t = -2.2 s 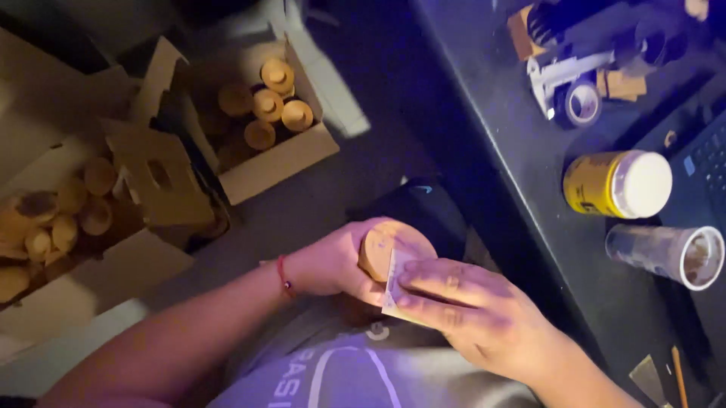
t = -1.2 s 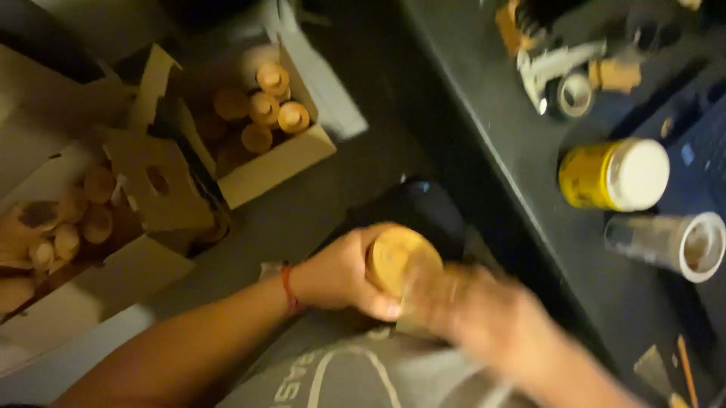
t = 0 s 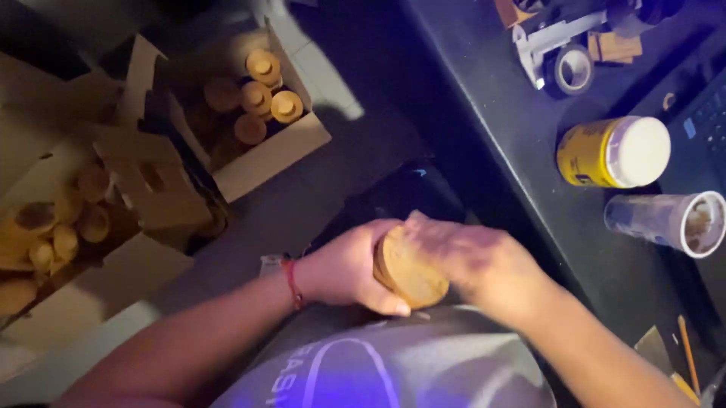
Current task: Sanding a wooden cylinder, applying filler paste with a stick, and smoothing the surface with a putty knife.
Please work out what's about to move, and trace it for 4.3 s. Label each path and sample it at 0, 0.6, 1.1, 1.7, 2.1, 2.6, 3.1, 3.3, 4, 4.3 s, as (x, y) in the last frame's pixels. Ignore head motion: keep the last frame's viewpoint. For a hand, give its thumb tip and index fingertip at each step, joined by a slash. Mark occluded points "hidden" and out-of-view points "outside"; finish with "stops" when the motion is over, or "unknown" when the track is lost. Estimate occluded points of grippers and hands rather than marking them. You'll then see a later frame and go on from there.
wooden cylinder: (410, 267) (412, 288) (414, 274) (410, 272) (407, 259) (412, 262) (405, 271) (408, 270) (403, 261) (396, 265)
yellow-backed sandpaper piece: (422, 235) (400, 251) (438, 247) (438, 240) (408, 309) (422, 311) (447, 260) (440, 246) (444, 249) (436, 271)
left hand: (408, 311)/(429, 255) (414, 323)/(436, 265) (408, 320)/(419, 237) (402, 319)/(417, 237) (390, 300)/(419, 245) (404, 313)/(429, 260) (395, 316)/(421, 250) (399, 312)/(419, 244) (395, 301)/(419, 241) (385, 305)/(416, 246)
right hand: (427, 267)/(407, 247) (418, 283)/(393, 259) (450, 282)/(423, 262) (460, 265)/(423, 247) (428, 341)/(401, 316) (441, 341)/(414, 317) (455, 304)/(429, 281) (453, 273)/(426, 256) (471, 263)/(439, 251) (450, 311)/(426, 288)

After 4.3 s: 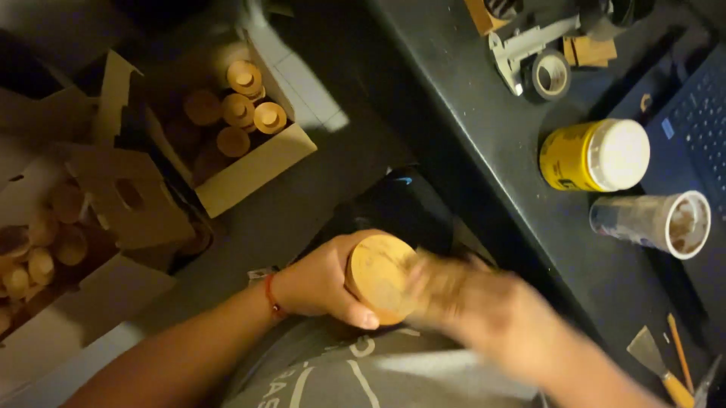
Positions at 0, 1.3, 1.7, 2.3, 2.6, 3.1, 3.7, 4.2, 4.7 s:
wooden cylinder: (382, 279) (395, 271) (388, 276) (386, 277) (389, 267) (395, 263) (393, 265) (409, 258) (413, 286)
yellow-backed sandpaper piece: (422, 283) (363, 293) (402, 313) (427, 298) (401, 306) (384, 307) (452, 296) (457, 292) (445, 286)
left hand: (372, 322)/(402, 258) (391, 336)/(421, 278) (382, 325)/(407, 260) (380, 321)/(407, 256) (381, 314)/(406, 256) (386, 316)/(401, 238) (395, 314)/(393, 221) (415, 256)/(416, 222) (424, 308)/(422, 239)
right hand: (438, 325)/(413, 302) (392, 322)/(364, 308) (431, 318)/(397, 304) (449, 333)/(422, 305) (422, 345)/(394, 315) (408, 360)/(372, 324) (471, 306)/(454, 270) (466, 282)/(450, 254) (452, 283)/(443, 241)

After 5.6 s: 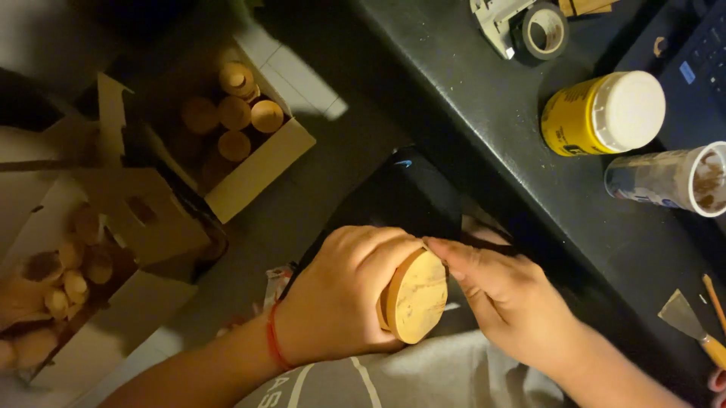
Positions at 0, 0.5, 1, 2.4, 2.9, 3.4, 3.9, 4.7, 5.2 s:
wooden cylinder: (413, 296) (436, 309) (414, 267) (431, 300) (417, 308) (425, 277) (427, 293) (418, 286) (393, 257)
yellow-backed sandpaper piece: (438, 261) (441, 275) (481, 284) (485, 271) (434, 289) (395, 294) (471, 245) (416, 221) (703, 243)
left hand: (420, 320)/(422, 244) (445, 348)/(451, 256) (388, 313)/(437, 241) (409, 356)/(446, 275) (417, 364)/(447, 289) (424, 347)/(431, 304) (406, 350)/(439, 264) (413, 335)/(460, 249) (388, 335)/(403, 198)
right hand: (460, 277)/(434, 243) (454, 289)/(432, 255) (484, 356)/(453, 328) (484, 340)/(442, 311) (461, 336)/(446, 334) (449, 325)/(399, 309) (483, 327)/(452, 302) (436, 295)/(400, 261) (668, 300)/(671, 269)

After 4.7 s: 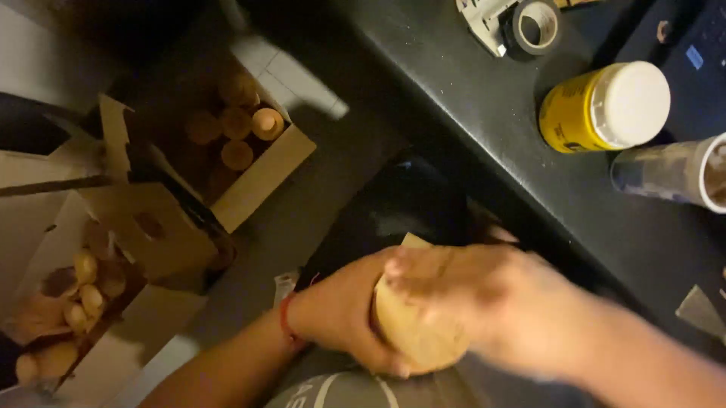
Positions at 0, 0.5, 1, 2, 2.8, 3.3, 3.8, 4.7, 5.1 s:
wooden cylinder: (420, 320) (391, 292) (532, 333) outside (603, 407) outside (607, 393) (611, 398) (624, 396)
yellow-backed sandpaper piece: (408, 261) (713, 264) outside stops
left hand: (415, 373)/(461, 279) (387, 374)/(400, 231) (530, 388)/(543, 256) outside/(634, 327) outside/(688, 371) outside/(675, 357) outside/(648, 321) outside/(662, 331) outside/(674, 328)
right hand: (437, 329)/(400, 294) (689, 324)/(690, 292) (549, 385)/(610, 291) outside outside/(719, 406) outside outside outside outside

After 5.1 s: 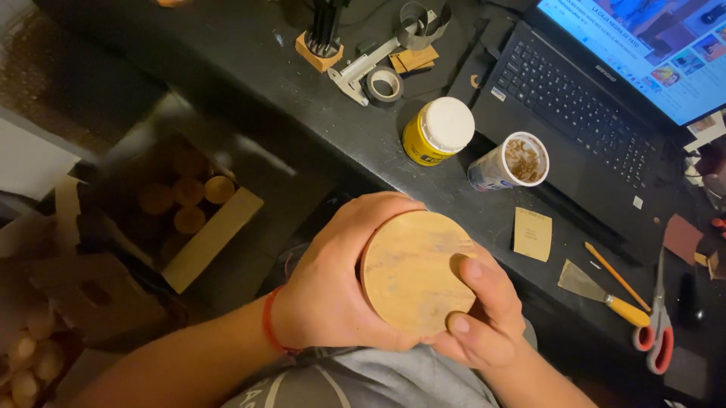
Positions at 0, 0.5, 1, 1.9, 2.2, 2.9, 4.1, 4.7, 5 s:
wooden cylinder: (419, 273) (414, 274) (426, 290) (431, 297) (426, 301) (424, 310) (426, 324) (417, 334) (420, 339)
left hand: (427, 325)/(413, 210) (423, 327)/(416, 219) (426, 351)/(428, 243) (431, 353)/(431, 253) (426, 355)/(427, 262) (422, 369)/(426, 261) (420, 378)/(435, 276) (416, 385)/(426, 290) (417, 393)/(431, 286)
right hand: (426, 324)/(458, 319) (460, 368)/(472, 335) (457, 382)/(469, 392) (424, 386)/(452, 403) (421, 394)/(444, 407) (507, 394)/(500, 398) (449, 390)/(452, 310) (446, 395)/(441, 320) (456, 391)/(452, 327)

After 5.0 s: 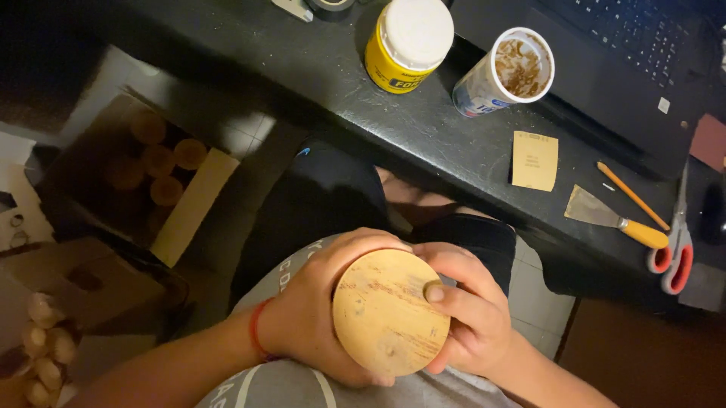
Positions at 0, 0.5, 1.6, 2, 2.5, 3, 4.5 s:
wooden cylinder: (391, 312) (401, 322) (419, 333) (422, 337) (420, 333) (419, 334) (422, 324)
left hand: (390, 375)/(401, 248) (397, 387)/(412, 252) (394, 401)/(435, 265) (399, 406)/(447, 273) (401, 398)/(439, 284) (405, 393)/(440, 279) (403, 390)/(443, 262)
right hand: (437, 367)/(430, 294) (437, 377)/(464, 311) (453, 364)/(467, 297) (425, 394)/(422, 305) (408, 398)/(412, 301) (408, 406)/(407, 305) (417, 344)/(406, 282)

